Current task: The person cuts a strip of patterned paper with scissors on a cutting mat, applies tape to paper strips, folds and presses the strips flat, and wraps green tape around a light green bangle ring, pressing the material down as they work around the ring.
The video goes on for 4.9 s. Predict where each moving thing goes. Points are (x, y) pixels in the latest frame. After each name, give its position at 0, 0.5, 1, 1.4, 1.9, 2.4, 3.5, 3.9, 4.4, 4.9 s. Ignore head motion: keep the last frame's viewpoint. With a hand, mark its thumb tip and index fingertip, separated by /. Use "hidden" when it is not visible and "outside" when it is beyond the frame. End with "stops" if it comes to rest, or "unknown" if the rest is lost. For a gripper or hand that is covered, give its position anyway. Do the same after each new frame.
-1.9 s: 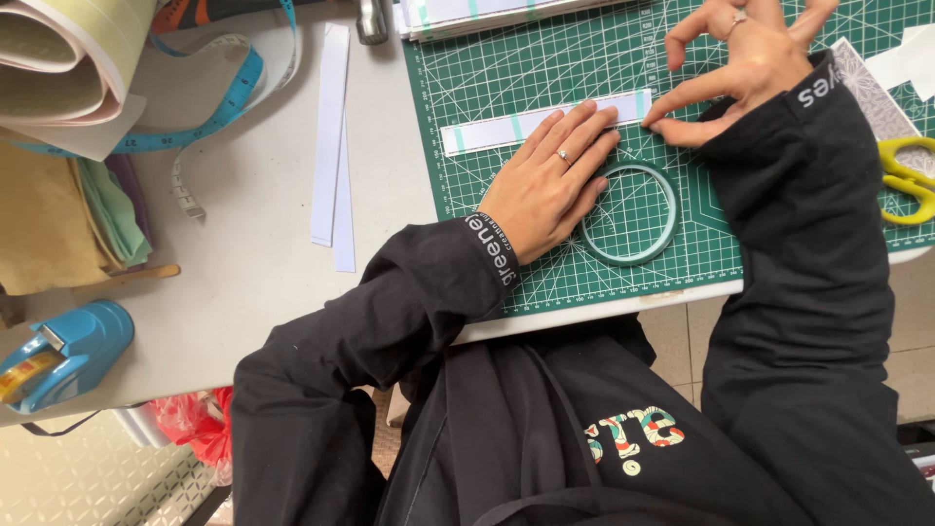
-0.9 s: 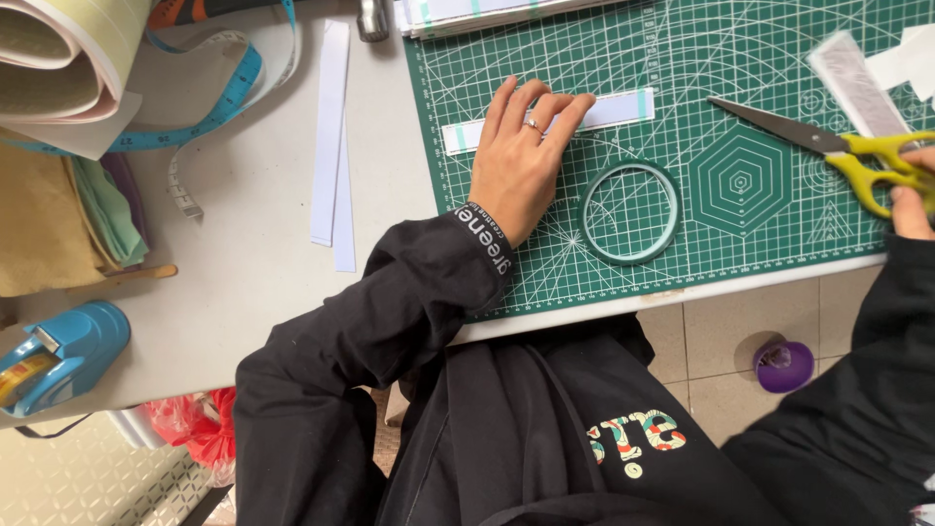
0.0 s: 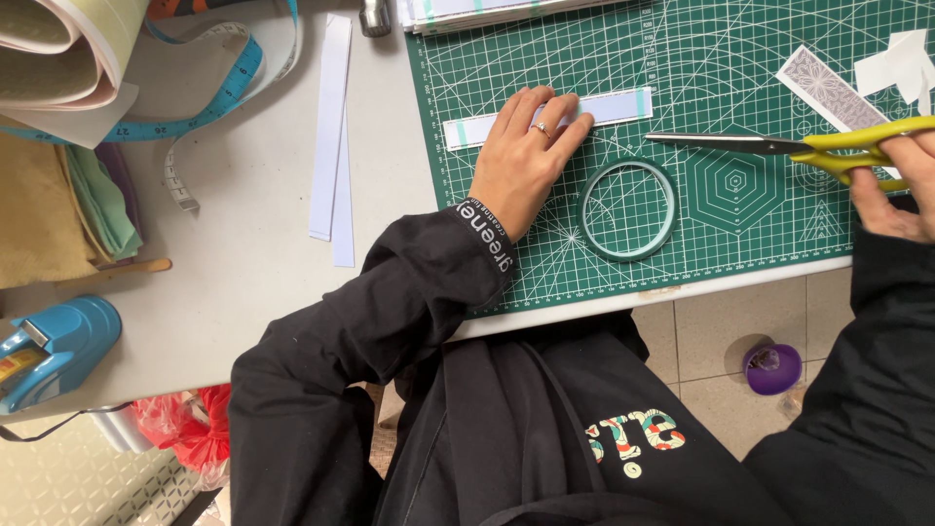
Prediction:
lavender paper strip with green stripes: (548, 118) (550, 117) (551, 117) (557, 110) (560, 103) (569, 102) (552, 105) (537, 107) (547, 112) (554, 92)
yellow-green handled scissors: (806, 149) (802, 138) (802, 139) (850, 93) (849, 106) stops
left hand: (558, 143)/(584, 110) (562, 141)/(584, 109) (563, 140)/(584, 104) (557, 135)/(585, 93) (556, 130)/(584, 85) (565, 125)/(580, 64) (539, 116)/(563, 79) (553, 105)/(562, 83) (561, 113)/(565, 93) (556, 103)/(551, 72)
right hand: (851, 166)/(880, 132) (847, 143)/(873, 106) (860, 133)/(874, 98) (890, 104)/(910, 65) (775, 75)/(765, 71) (667, 68)/(687, 50) (643, 77)/(650, 70) (636, 90)/(645, 78) (639, 100)/(650, 84) (654, 72)/(663, 51)

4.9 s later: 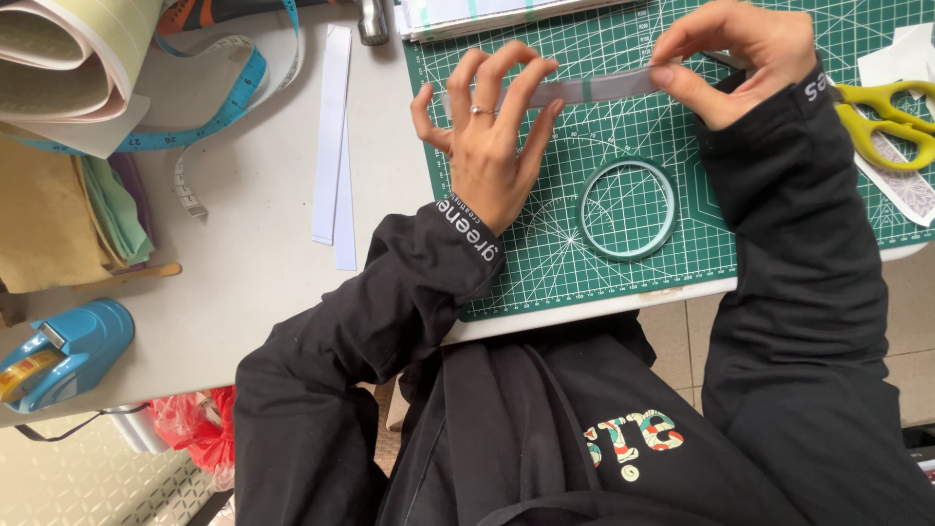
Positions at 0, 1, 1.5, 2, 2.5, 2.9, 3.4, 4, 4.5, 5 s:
lavender paper strip with green stripes: (555, 95) (562, 82) (560, 86) (561, 82) (566, 60) (566, 59) (558, 60) (564, 48) (573, 48) (576, 62)
left hand: (558, 106)/(551, 75) (513, 95)/(513, 65) (514, 96)/(521, 83) (510, 89)/(498, 22) (470, 87)/(457, 72) (465, 78)/(464, 62) (457, 65)/(454, 48) (468, 79)/(468, 39) (480, 94)/(479, 50) (483, 85)/(484, 75)
right hand: (655, 73)/(664, 52) (646, 59)/(654, 47) (650, 61)/(655, 49) (653, 58)/(659, 47) (673, 42)/(676, 32) (674, 40)/(676, 26) (669, 44)/(673, 31) (675, 48)/(682, 12) (699, 32)/(703, 12) (696, 32)/(701, 22)

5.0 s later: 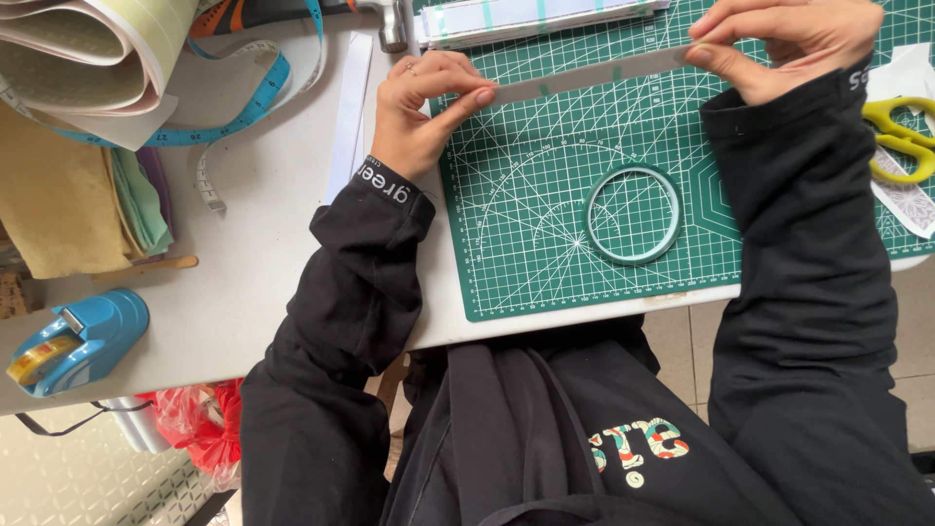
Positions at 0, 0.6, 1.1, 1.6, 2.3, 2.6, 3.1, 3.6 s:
lavender paper strip with green stripes: (584, 76) (567, 107) (566, 116) (564, 117) (567, 122) (564, 119) (564, 108) (563, 83)
left hand: (495, 96)/(495, 86) (511, 119)/(522, 84) (523, 115)/(547, 81) (526, 119)/(550, 95) (519, 137)/(548, 113) (524, 138)/(545, 99) (533, 106)/(548, 77) (491, 78)/(488, 20)
right hand: (701, 50)/(706, 41) (620, 108)/(627, 52) (605, 112)/(608, 87) (603, 115)/(610, 100) (627, 105)/(608, 122) (641, 97)/(616, 106) (628, 112)/(636, 95) (653, 75)/(664, 62)

